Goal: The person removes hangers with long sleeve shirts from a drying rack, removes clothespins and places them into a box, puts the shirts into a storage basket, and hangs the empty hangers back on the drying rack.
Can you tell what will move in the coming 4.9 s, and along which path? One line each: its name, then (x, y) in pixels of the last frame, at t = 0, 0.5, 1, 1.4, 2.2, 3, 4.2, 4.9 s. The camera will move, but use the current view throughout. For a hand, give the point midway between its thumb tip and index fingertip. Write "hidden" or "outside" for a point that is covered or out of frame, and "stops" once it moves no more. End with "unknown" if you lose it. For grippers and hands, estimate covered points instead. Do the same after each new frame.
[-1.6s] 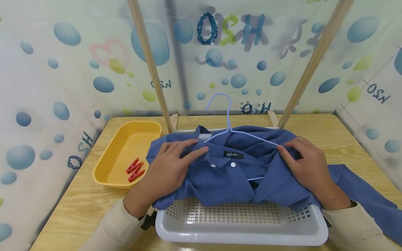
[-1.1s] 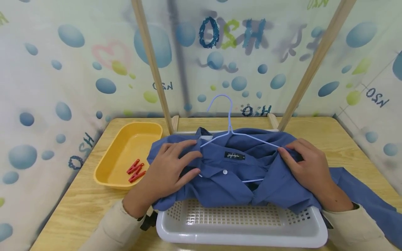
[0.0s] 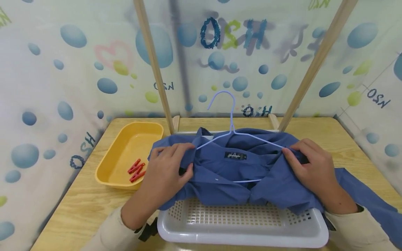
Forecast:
light blue wire hanger: (234, 151) (237, 147) (238, 142) (241, 144) (244, 152) (241, 153) (248, 147) (248, 148)
left hand: (189, 155) (181, 151) (170, 144) (175, 147) (189, 154) (192, 161) (178, 145) (173, 144)
right hand: (284, 151) (288, 150) (289, 151) (292, 151) (280, 152) (276, 153) (284, 150) (284, 150)

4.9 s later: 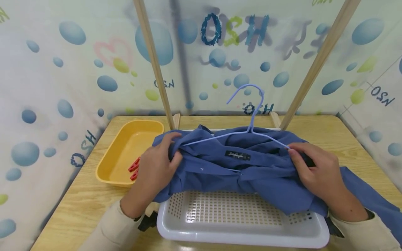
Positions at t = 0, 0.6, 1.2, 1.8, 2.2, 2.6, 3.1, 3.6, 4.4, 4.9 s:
light blue wire hanger: (249, 147) (249, 146) (249, 147) (247, 147) (247, 147) (250, 147) (256, 146) (257, 146) (255, 147) (254, 147)
left hand: (174, 143) (173, 146) (174, 143) (171, 147) (171, 147) (171, 147) (171, 147) (170, 147) (172, 150) (172, 152)

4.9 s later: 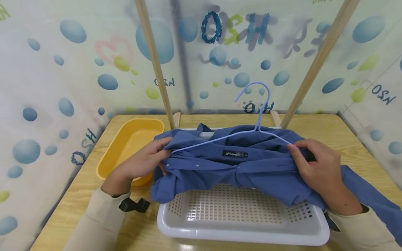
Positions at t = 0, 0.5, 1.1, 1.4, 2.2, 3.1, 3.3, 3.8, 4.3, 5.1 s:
left hand: (172, 150) (174, 148) (172, 148) (173, 148) (173, 150) (173, 154) (175, 154) (177, 152) (176, 142) (183, 155)

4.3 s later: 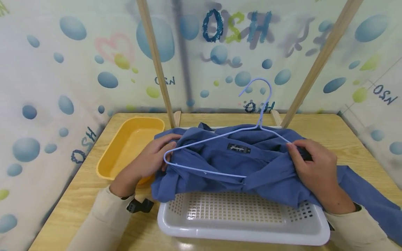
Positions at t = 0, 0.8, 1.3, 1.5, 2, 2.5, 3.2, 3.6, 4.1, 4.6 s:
light blue wire hanger: (254, 146) (252, 147) (251, 147) (251, 146) (248, 144) (245, 144) (244, 143) (241, 142) (236, 141) (231, 138)
left hand: (177, 141) (184, 155) (183, 155) (183, 153) (179, 150) (177, 148) (174, 146) (172, 144) (168, 141) (162, 137)
right hand: (288, 145) (284, 146) (283, 146) (283, 147) (283, 147) (283, 147) (281, 148) stops

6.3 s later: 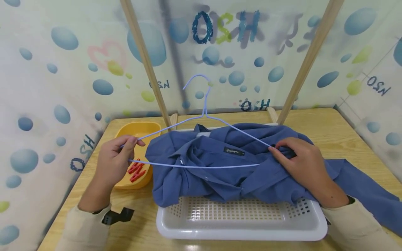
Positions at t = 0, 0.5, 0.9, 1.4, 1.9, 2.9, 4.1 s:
light blue wire hanger: (203, 135) (194, 132) (191, 128) (201, 125) (208, 121) (250, 120) (262, 111)
left hand: (136, 143) (126, 142) (121, 140) (130, 137) (135, 132) (163, 121) (184, 136)
right hand: (271, 150) (272, 149) (277, 140) (283, 135) (287, 133) (307, 141) (316, 134)

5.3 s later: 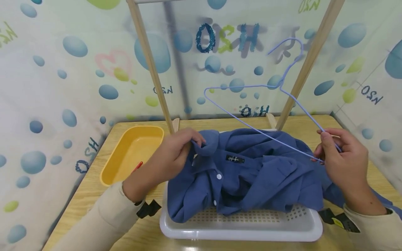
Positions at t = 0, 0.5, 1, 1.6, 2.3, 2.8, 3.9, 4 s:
light blue wire hanger: (271, 109) (269, 109) (266, 111) (262, 110) (271, 105) (275, 106) (279, 104) (280, 104)
left hand: (193, 143) (211, 168) (210, 184) (208, 185) (213, 176) (228, 138) (227, 133) (229, 132)
right hand: (316, 134) (314, 133) (312, 132) (307, 131) (316, 129) (318, 127) stops

